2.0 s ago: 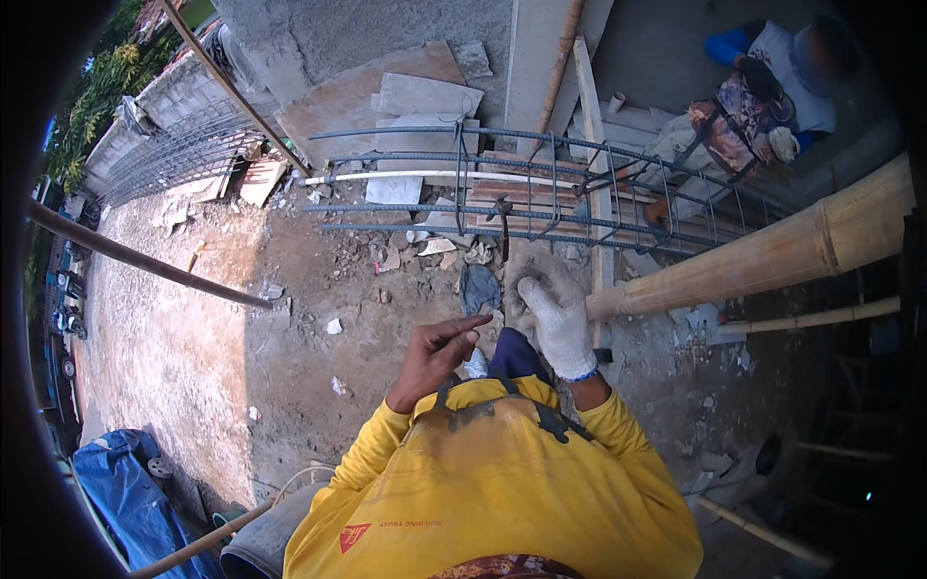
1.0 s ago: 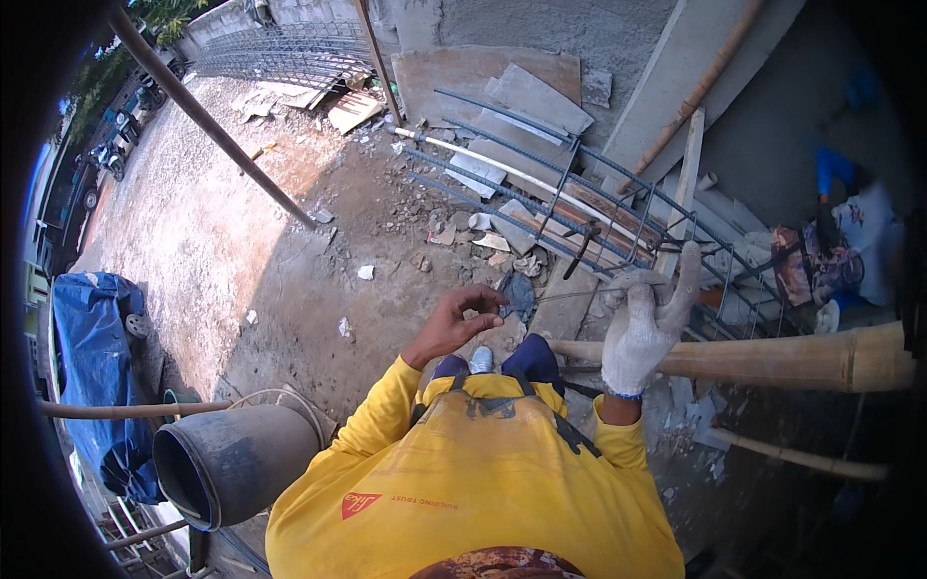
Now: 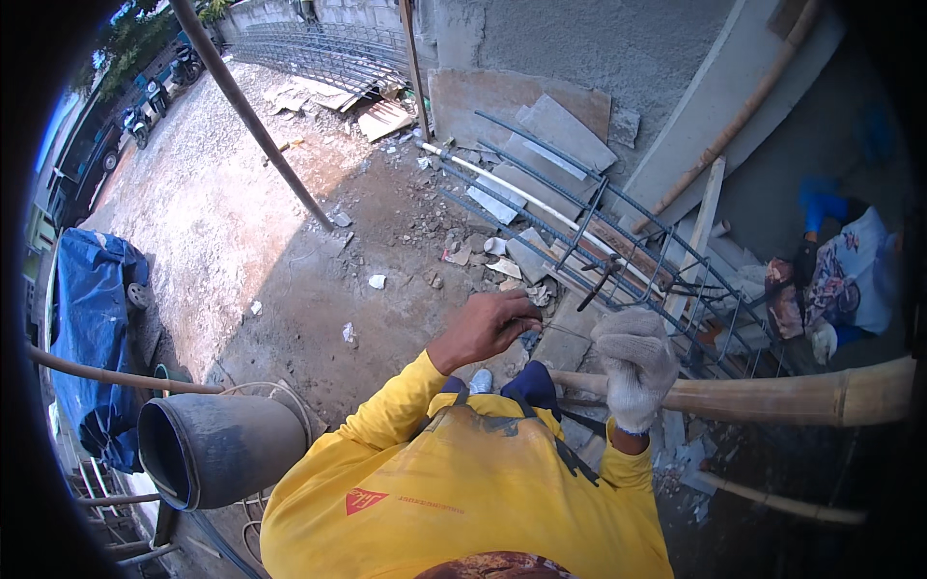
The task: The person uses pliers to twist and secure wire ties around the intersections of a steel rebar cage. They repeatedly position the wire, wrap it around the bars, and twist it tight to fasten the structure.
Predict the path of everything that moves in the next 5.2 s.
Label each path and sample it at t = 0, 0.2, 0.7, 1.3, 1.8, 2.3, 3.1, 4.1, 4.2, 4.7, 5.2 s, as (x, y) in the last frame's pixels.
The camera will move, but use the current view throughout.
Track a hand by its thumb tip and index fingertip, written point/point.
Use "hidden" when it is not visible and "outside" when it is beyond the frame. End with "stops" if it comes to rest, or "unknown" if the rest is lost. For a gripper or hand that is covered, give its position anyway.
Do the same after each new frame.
thin steel tie wire: (565, 331) (553, 334) (529, 311) (524, 301) (499, 284) (501, 271) (511, 254) (511, 234) (496, 260) (501, 281) (466, 287)
left hand: (535, 329)/(535, 321) (527, 328)/(525, 319) (507, 315)/(504, 305) (497, 314)/(495, 314) (482, 294)/(473, 290) (466, 290)/(461, 286) (451, 266)/(450, 263) (378, 214)/(373, 214) (375, 212)/(370, 212) (331, 205)/(325, 208) (295, 204)/(284, 217)
right hand: (590, 352)/(611, 329) (583, 362)/(587, 353) (546, 345)/(545, 332) (578, 313)/(585, 273) (542, 285)/(518, 255) (542, 271)/(533, 251) (574, 280)/(570, 275) (611, 351)/(626, 335) (602, 368)/(622, 353) (659, 390)/(647, 376) (677, 380)/(676, 362)

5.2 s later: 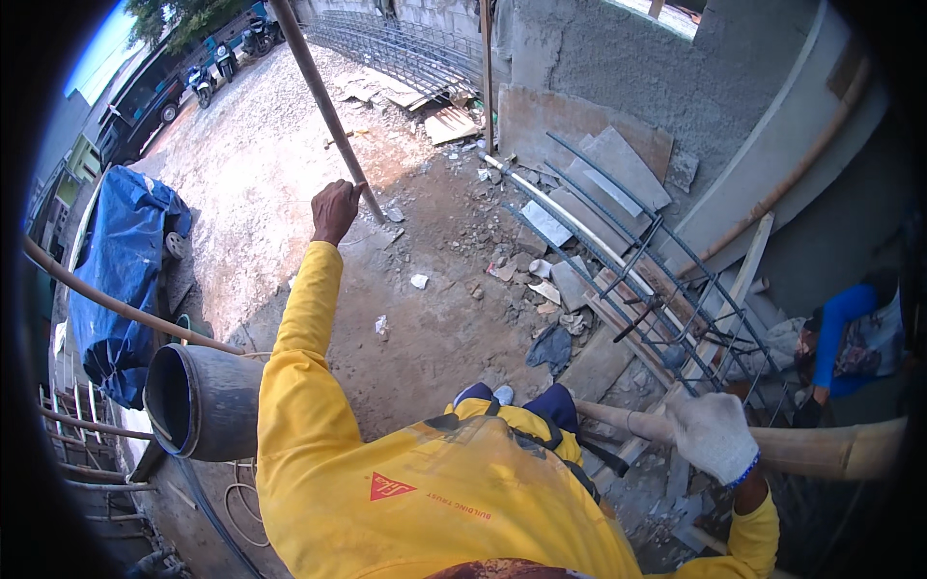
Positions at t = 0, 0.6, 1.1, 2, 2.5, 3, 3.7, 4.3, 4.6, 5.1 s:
thin steel tie wire: (521, 297) (537, 270) (462, 419) (543, 248) (507, 296) (465, 408) (547, 249) (618, 315) (664, 310) (631, 286)
left hand: (362, 188)/(349, 198) (342, 195)/(340, 193) (331, 197)/(330, 194) (334, 206)/(334, 203) (331, 203)/(328, 204) (309, 211)/(312, 203) (323, 234)/(320, 238) (488, 256)/(501, 232) (591, 295)/(599, 293) (573, 267)/(573, 273)
right hand: (701, 417)/(703, 400) (685, 428)/(681, 411) (678, 475)/(669, 452) (750, 387)/(744, 378) (711, 419)/(706, 400) (707, 470)/(709, 469) (773, 358)/(770, 332) (721, 371)/(709, 353) (740, 374)/(743, 336) (669, 368)/(680, 321)

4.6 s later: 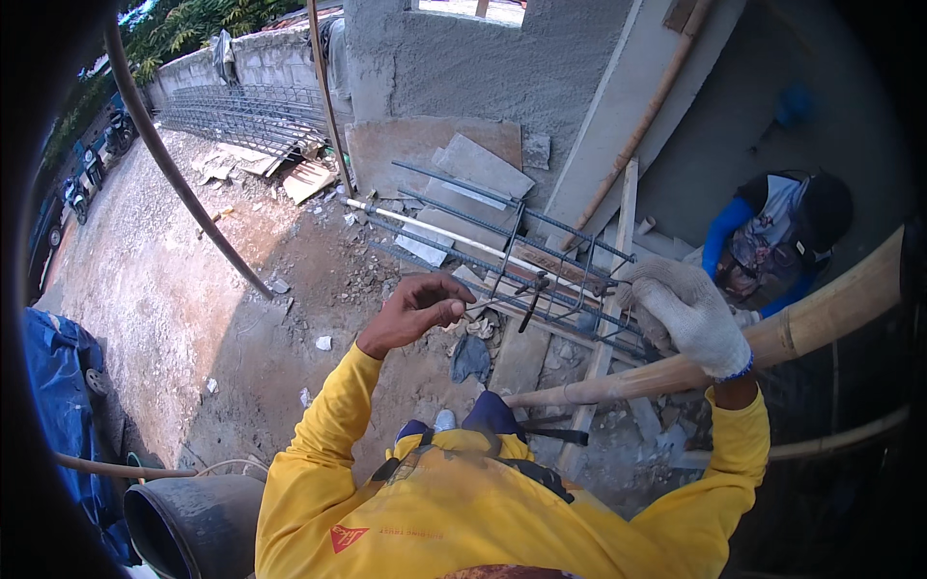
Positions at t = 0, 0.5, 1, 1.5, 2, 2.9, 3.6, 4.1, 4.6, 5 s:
thin steel tie wire: (536, 292) (492, 285) (470, 309) (475, 329) (477, 338) (409, 338) (416, 337) (407, 372) (419, 358) (412, 374)
left hand: (463, 306)/(472, 299) (436, 287)/(439, 292) (445, 319)/(456, 326) (454, 339)/(461, 340) (448, 360)/(453, 353) (382, 362)/(381, 355) (378, 348)/(374, 340) (338, 340)/(337, 337) (326, 355)/(324, 348) (323, 361)/(325, 349)
right hand: (635, 319)/(625, 284) (557, 343)/(546, 299) (520, 314)/(497, 296) (528, 330)/(508, 319) (513, 335)/(500, 320) (489, 328)/(481, 315) (531, 316)/(531, 310) (515, 387)/(506, 374) (526, 378)/(529, 372) (528, 397)/(525, 391)

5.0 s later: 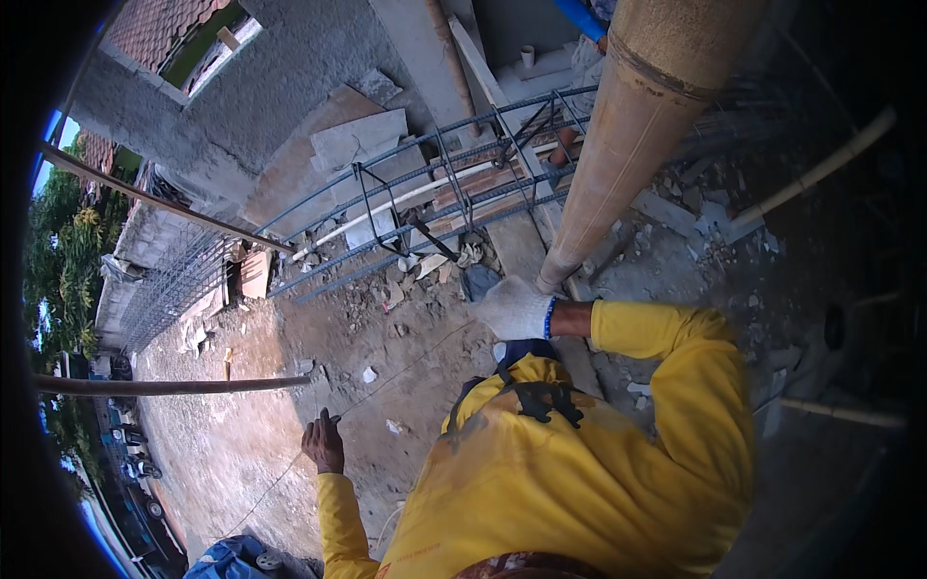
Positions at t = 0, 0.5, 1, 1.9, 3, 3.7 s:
thin steel tie wire: (384, 382) (424, 373) (460, 326) (444, 215) (423, 185) (455, 196)
dark steel pliers: (432, 239) (432, 239) (432, 239) (435, 239) (458, 260) (525, 239)
left hand: (332, 420)/(325, 412) (370, 425)/(364, 420) (451, 347)/(454, 337) (426, 220)/(408, 218) (421, 182)/(417, 189) (449, 178)/(447, 184)
right hand: (486, 329)/(483, 323) (500, 328)/(500, 328) (469, 313)/(461, 301) (466, 211)/(468, 195) (464, 284)/(468, 275) (495, 242)/(498, 234)

